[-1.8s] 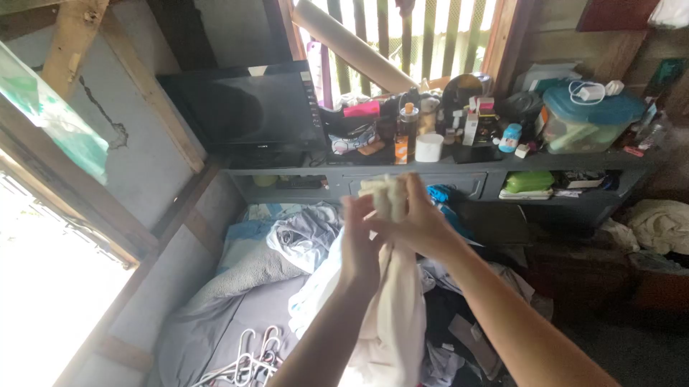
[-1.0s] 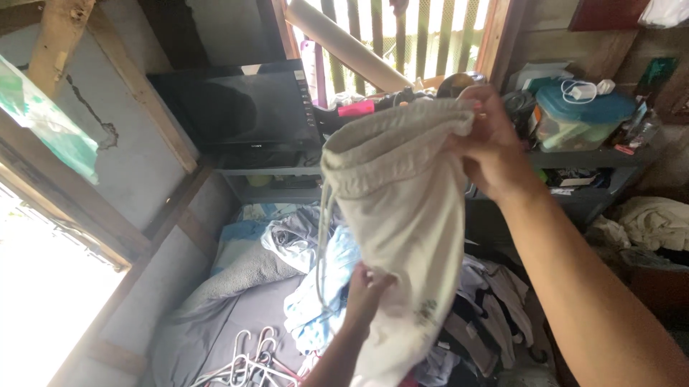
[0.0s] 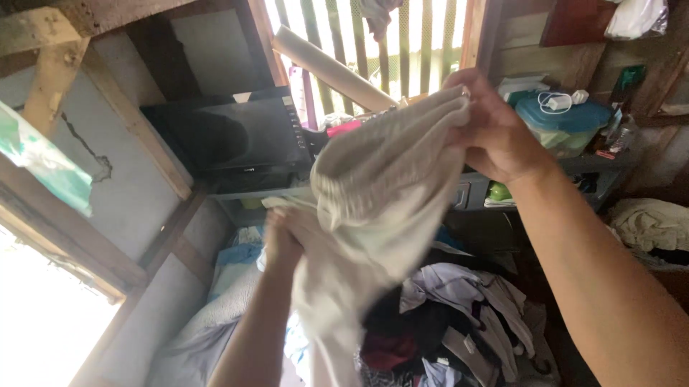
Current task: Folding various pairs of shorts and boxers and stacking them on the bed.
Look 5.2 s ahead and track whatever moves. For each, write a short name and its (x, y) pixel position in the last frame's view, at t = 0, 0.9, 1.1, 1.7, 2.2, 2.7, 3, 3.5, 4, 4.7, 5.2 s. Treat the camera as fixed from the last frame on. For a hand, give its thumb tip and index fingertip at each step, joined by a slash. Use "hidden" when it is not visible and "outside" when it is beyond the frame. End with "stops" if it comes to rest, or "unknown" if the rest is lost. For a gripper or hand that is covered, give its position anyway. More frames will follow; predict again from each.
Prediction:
cream drawstring sweatpants: (366, 220) (391, 300) (363, 311) (343, 316) (331, 356) (306, 346) (308, 335) (319, 273) (328, 278) (336, 270) (364, 216)
left hand: (280, 211)/(290, 208) outside/(326, 376) outside outside (282, 385)/(290, 375) (219, 319)/(251, 300) (200, 303)/(249, 279) (232, 245)/(265, 237) (251, 224)/(266, 214) (231, 227)/(239, 219) (272, 159)/(259, 126)
right hand: (451, 130)/(448, 87) (429, 230)/(409, 201) (386, 250)/(364, 219) (358, 235)/(341, 222) (344, 298)/(337, 302) (340, 271)/(321, 274) (345, 263)/(327, 266) (373, 203)/(361, 206) (396, 198)/(387, 200) (393, 198)/(382, 197) (412, 121)/(406, 114)

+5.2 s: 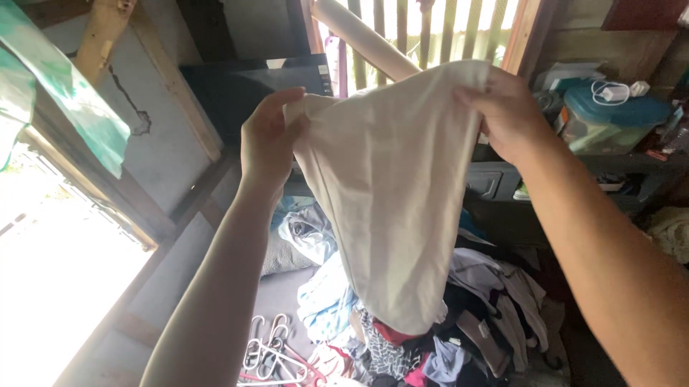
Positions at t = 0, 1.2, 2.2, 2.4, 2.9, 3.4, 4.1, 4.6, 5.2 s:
cream drawstring sweatpants: (393, 188) (404, 278) (407, 263) (404, 267) (402, 271) (403, 264) stops
left hand: (306, 122)/(296, 88) (389, 265)/(371, 235) (408, 303)/(407, 291) (424, 322)/(417, 315) (411, 325)/(408, 324) (391, 303)/(386, 281) (426, 318)/(421, 303) (406, 287)/(413, 273) (380, 290)/(377, 281)
right hand: (454, 92)/(447, 84) (432, 223)/(434, 206) (439, 309)/(445, 275) (461, 296)/(466, 274) (446, 305)/(447, 312) (431, 255)/(425, 265) (439, 286)/(429, 286) (439, 271)/(426, 270) (437, 267)/(425, 258)

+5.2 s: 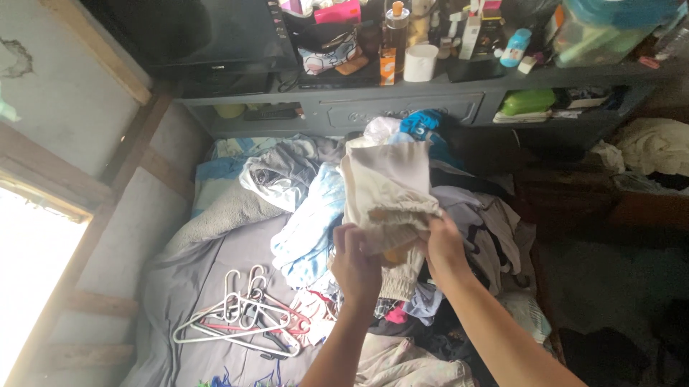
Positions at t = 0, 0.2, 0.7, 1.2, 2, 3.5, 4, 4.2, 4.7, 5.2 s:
cream drawstring sweatpants: (390, 213) (391, 220) (390, 230) (389, 232) (412, 260) (408, 215) (405, 218) (403, 218) (403, 225) (402, 231)
left hand: (366, 246)/(363, 238) (362, 285)/(361, 277) (365, 251)/(359, 236) (367, 324)/(357, 316) (365, 231)/(357, 197) (387, 213)/(373, 195) (375, 220)/(365, 203) (379, 206)/(369, 194) (376, 213)/(377, 222) (371, 244)/(358, 243)
right hand: (431, 216)/(416, 205) (416, 257)/(406, 257) (404, 273)/(410, 262) (405, 280)/(412, 291) (441, 234)/(421, 240) (449, 228)/(452, 225) (429, 225)/(441, 212) (431, 187)/(443, 174) (436, 223)/(427, 224) (426, 223)/(434, 219)

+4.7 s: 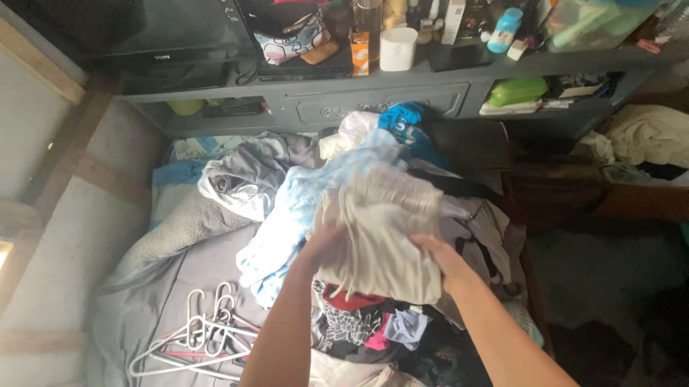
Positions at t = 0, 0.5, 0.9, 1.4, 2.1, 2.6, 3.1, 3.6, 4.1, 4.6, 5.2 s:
cream drawstring sweatpants: (379, 236) (378, 243) (385, 256) outside outside outside outside outside outside hidden hidden
pale beige tie-dye garment: (355, 374) (355, 374) (355, 374) (355, 374) (355, 374) (355, 374) (355, 374) (355, 374) outside outside (470, 386)
left hand: (348, 224)/(349, 232) (344, 258)/(330, 257) (343, 262)/(352, 267) outside outside outside outside outside outside (354, 353)/(365, 329) (434, 245)/(428, 223)
right hand: (415, 235)/(405, 235) (404, 235)/(413, 228) (417, 249)/(407, 260) outside outside outside outside outside/(433, 359) outside (413, 352)/(402, 315) (600, 319)/(563, 239)

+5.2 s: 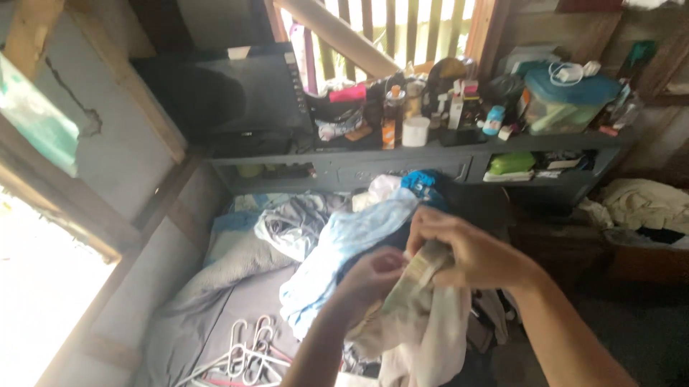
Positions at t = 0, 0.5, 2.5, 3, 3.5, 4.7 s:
pale beige tie-dye garment: (420, 322) (394, 291) (335, 287) (350, 276) (335, 272) (366, 257)
left hand: (407, 269)/(407, 262) (376, 268)/(376, 259) unknown
right hand: (433, 278)/(425, 260) (384, 252)/(384, 246) (349, 241)/(352, 239) (355, 230)/(365, 226) (363, 229)/(381, 225) (371, 257)/(380, 205)

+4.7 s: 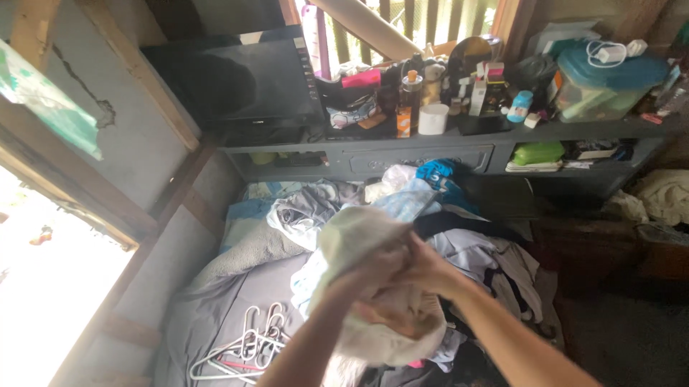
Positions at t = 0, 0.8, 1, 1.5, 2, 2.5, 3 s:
pale beige tie-dye garment: (377, 290) (426, 294) (394, 311) (341, 285) (363, 289) (380, 308) (386, 304)
left hand: (390, 272)/(391, 244) (346, 270)/(355, 270) (402, 300)/(408, 295) (404, 313)/(410, 306) (392, 293)/(402, 282) (395, 259)/(406, 246) (377, 251)/(384, 236)
right hand: (383, 282)/(393, 221) (458, 207)/(447, 204) (375, 253)/(372, 240) (369, 226)/(379, 207) (363, 299)/(363, 293) (384, 257)/(385, 240) (385, 289)/(390, 312)

